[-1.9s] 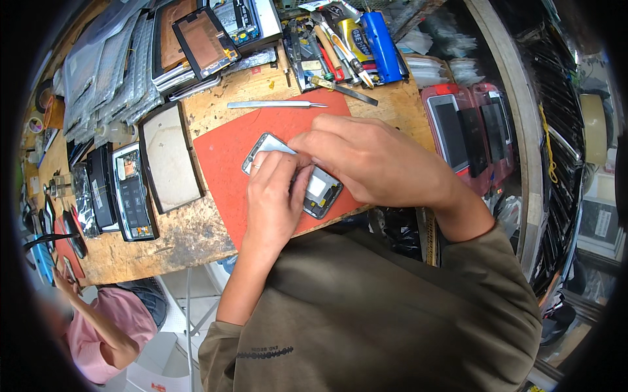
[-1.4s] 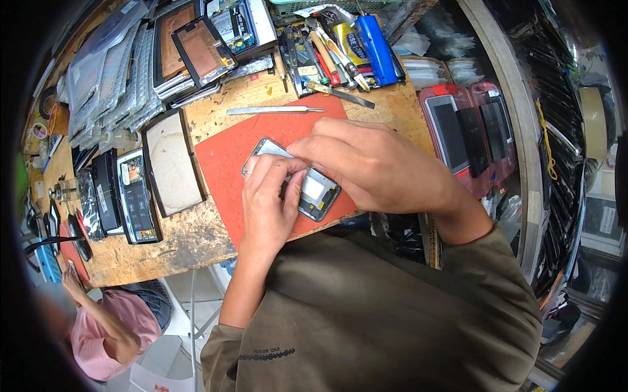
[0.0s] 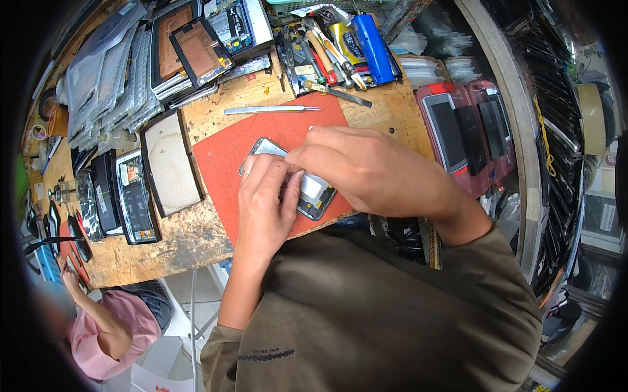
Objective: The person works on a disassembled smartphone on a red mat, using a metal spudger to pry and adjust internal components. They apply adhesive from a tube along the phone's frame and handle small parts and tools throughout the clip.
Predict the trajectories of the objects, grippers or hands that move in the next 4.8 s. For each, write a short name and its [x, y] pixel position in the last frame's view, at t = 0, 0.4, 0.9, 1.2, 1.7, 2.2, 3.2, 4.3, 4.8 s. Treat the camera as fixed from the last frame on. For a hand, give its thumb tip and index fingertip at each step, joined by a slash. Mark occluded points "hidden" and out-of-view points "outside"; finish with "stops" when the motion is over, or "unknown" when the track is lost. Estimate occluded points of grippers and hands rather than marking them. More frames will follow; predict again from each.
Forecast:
brass precision screwdriver: hidden hidden hidden hidden hidden [321, 161] [322, 158] hidden [386, 144]
left hand: [297, 178]/[294, 167] [315, 192]/[297, 148] [314, 191]/[298, 152] [312, 193]/[299, 156] [251, 197]/[248, 176] [174, 244]/[172, 242] [118, 234]/[113, 233] [197, 224]/[194, 219] [292, 236]/[287, 200]
right hand: [329, 177]/[296, 160] [328, 173]/[300, 160] [326, 170]/[296, 159] [324, 174]/[305, 162] [314, 170]/[314, 161] [329, 161]/[309, 144] [330, 160]/[306, 137] [316, 159]/[286, 124] [374, 142]/[380, 111]

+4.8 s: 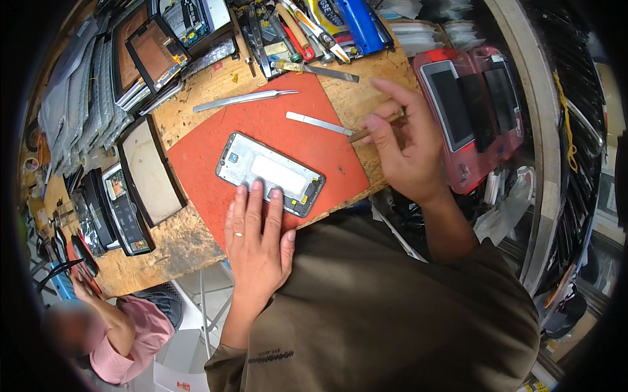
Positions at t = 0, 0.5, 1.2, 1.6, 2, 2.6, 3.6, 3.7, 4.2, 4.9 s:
disassembled smartphone: [271, 174] [271, 175] [273, 176] [276, 180] [278, 179] [277, 181] [275, 182] [276, 181] [250, 167] [231, 158]
brass precision screwdriver: [378, 125] [374, 123] [327, 191] [332, 190] [319, 164] [312, 171] [311, 173] [311, 172] [299, 160] [296, 172]
left hand: [283, 231]/[274, 194] [291, 246]/[290, 229] [233, 193]/[203, 163] [254, 194]/[230, 162] [257, 197]/[225, 155] [255, 199]/[229, 158] [242, 196]/[227, 164] [243, 196]/[228, 164] [210, 172]/[192, 152] [185, 180]/[163, 156]
right hand: [363, 124]/[367, 87] [353, 125]/[356, 91] [316, 223]/[322, 171] [314, 216]/[321, 171] [303, 172]/[305, 162] [299, 175]/[301, 160] [298, 174]/[300, 161] [299, 175]/[300, 162] [270, 163]/[265, 145] [251, 161]/[244, 116]

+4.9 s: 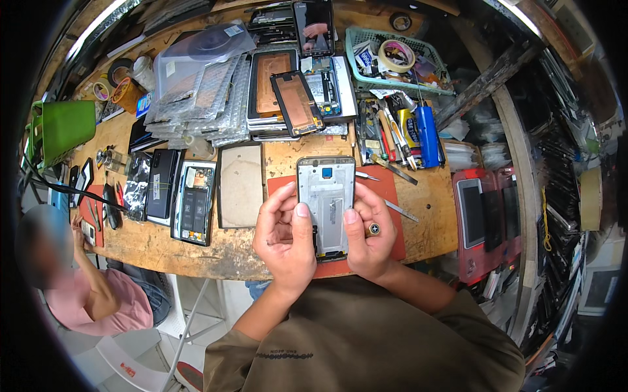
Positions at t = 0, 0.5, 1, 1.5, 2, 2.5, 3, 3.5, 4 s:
disassembled smartphone: [327, 206] [329, 211] [335, 215] [344, 216] [342, 219] [339, 219] [339, 219] [336, 219] [329, 230]
brass precision screwdriver: [373, 229] [369, 237] [372, 234] [374, 225] [371, 224] [369, 223] [369, 223] [364, 218] [358, 232]
left hand: [302, 205]/[288, 182] [302, 211]/[292, 188] [311, 211]/[304, 187] [320, 217]/[314, 201] [318, 216]/[315, 193] [313, 216]/[309, 194] [314, 217]/[309, 196] [316, 217]/[303, 191] [322, 231]/[321, 226]
right hand: [346, 213]/[350, 183] [347, 221]/[351, 190] [347, 218]/[347, 192] [351, 219]/[346, 198] [348, 219]/[342, 198] [345, 217]/[338, 199] [345, 217]/[338, 201] [341, 218]/[338, 199] [342, 234]/[342, 226]

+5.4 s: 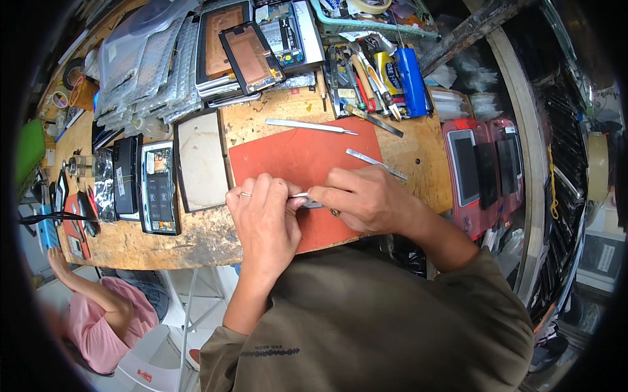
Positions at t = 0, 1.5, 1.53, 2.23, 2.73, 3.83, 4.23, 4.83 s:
disassembled smartphone: [300, 200] [288, 189] stops
brass precision screwdriver: [336, 211] [323, 161] stops
left hand: [294, 197]/[292, 195] [285, 178]/[283, 161] [285, 178]/[284, 161] [285, 179]/[284, 167] [282, 179]/[290, 171] [282, 179]/[279, 154] stops
right hand: [333, 202]/[316, 195] [319, 169]/[310, 165] [318, 169]/[310, 165] [316, 174]/[310, 168] [316, 174]/[308, 166] [316, 176]/[306, 171] stops

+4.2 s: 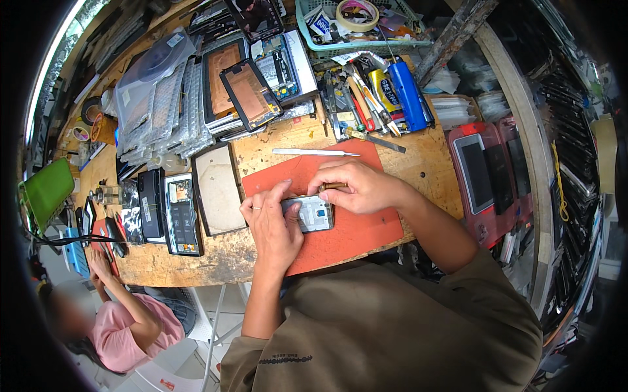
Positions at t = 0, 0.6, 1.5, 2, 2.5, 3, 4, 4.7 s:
disassembled smartphone: [298, 215] [299, 215] [298, 215] [295, 210] [310, 190] [311, 192] [304, 219] [288, 202]
brass precision screwdriver: [333, 186] [333, 186] [332, 186] [340, 172] [342, 175] [346, 170] [355, 89] hidden
left hand: [292, 204]/[287, 181] [292, 203]/[287, 181] [294, 205]/[288, 182] [281, 206]/[273, 182] [294, 188]/[289, 173] [294, 191]/[288, 176] [276, 225]/[255, 198] [260, 212]/[246, 191]
right hand: [323, 199]/[315, 194] [324, 199]/[314, 194] [325, 200]/[315, 194] [322, 183]/[310, 165] [319, 181]/[310, 157] [321, 178]/[314, 166] [358, 79]/[351, 79] [309, 240]/[305, 183]

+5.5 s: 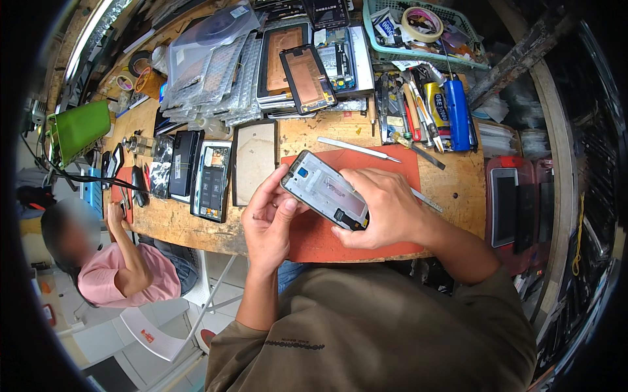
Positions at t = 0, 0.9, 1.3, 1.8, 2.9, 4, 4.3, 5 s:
disassembled smartphone: [326, 192] [325, 192] [325, 193] [325, 192] [321, 196] [346, 209] stops
left hand: [294, 197]/[282, 166] [296, 201]/[281, 169] [297, 204]/[279, 169] [304, 207]/[281, 169] [285, 207]/[267, 176] [379, 125]/[379, 118] [381, 96]/[381, 92] [402, 108]/[391, 102]
right hand: [338, 228]/[344, 180] [341, 228]/[345, 175] [342, 228]/[345, 173] [344, 225]/[348, 171] [335, 231]/[342, 177] [426, 100]/[425, 92] [433, 94]/[432, 84] [437, 93]/[441, 79]

